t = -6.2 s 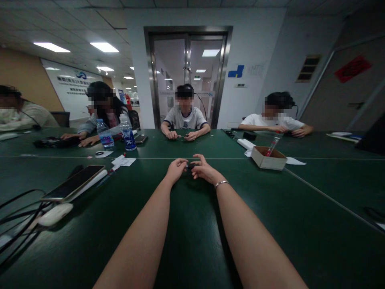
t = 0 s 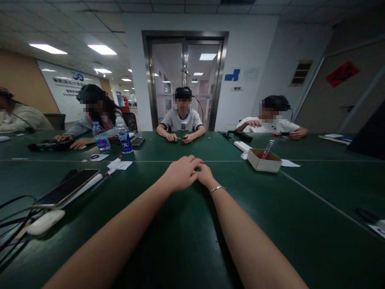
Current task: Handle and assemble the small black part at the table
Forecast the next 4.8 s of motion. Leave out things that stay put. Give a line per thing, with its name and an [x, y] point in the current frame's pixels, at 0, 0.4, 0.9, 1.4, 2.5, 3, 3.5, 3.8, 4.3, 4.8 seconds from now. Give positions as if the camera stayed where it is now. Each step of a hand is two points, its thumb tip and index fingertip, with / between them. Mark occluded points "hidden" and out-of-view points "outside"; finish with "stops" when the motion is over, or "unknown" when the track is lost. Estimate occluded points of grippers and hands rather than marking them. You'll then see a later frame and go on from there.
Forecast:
left hand: [198, 173]/[203, 166] [190, 168]/[193, 166] [189, 170]/[188, 168] [184, 164]/[184, 169] [184, 163]/[184, 173] [184, 163]/[183, 175] [186, 165]/[184, 173] [187, 169]/[186, 165] [183, 166]/[185, 165] [184, 166]/[185, 165]

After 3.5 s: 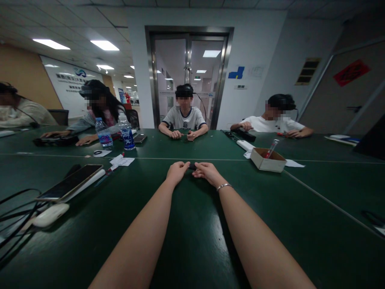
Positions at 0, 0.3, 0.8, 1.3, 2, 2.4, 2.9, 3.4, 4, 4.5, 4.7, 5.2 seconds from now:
left hand: [189, 162]/[187, 171] [190, 167]/[189, 163] [186, 163]/[188, 163] [187, 164]/[188, 163] [188, 164]/[189, 163] [187, 164]/[189, 163] [188, 166]/[189, 162] [189, 167]/[189, 163] [189, 165]/[188, 167] [189, 164]/[187, 169] stops

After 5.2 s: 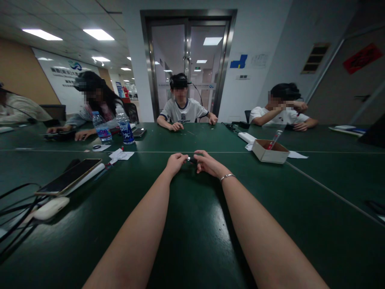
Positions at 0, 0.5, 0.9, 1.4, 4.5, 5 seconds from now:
left hand: [188, 156]/[185, 162] [188, 156]/[185, 161] [188, 156]/[185, 161] [188, 156]/[185, 162] [192, 166]/[191, 164] [191, 167]/[191, 164]

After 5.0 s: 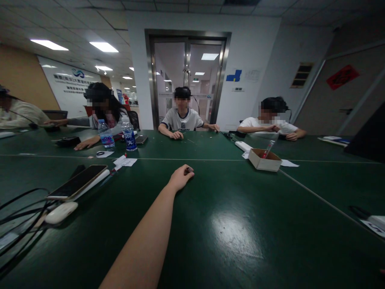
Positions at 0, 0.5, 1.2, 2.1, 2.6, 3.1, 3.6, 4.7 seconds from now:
left hand: [193, 173]/[192, 171] [190, 164]/[187, 163] [190, 164]/[188, 162] [187, 166]/[186, 171] [186, 166]/[185, 172] [186, 165]/[185, 174] [185, 164]/[183, 176] [188, 169]/[187, 166]

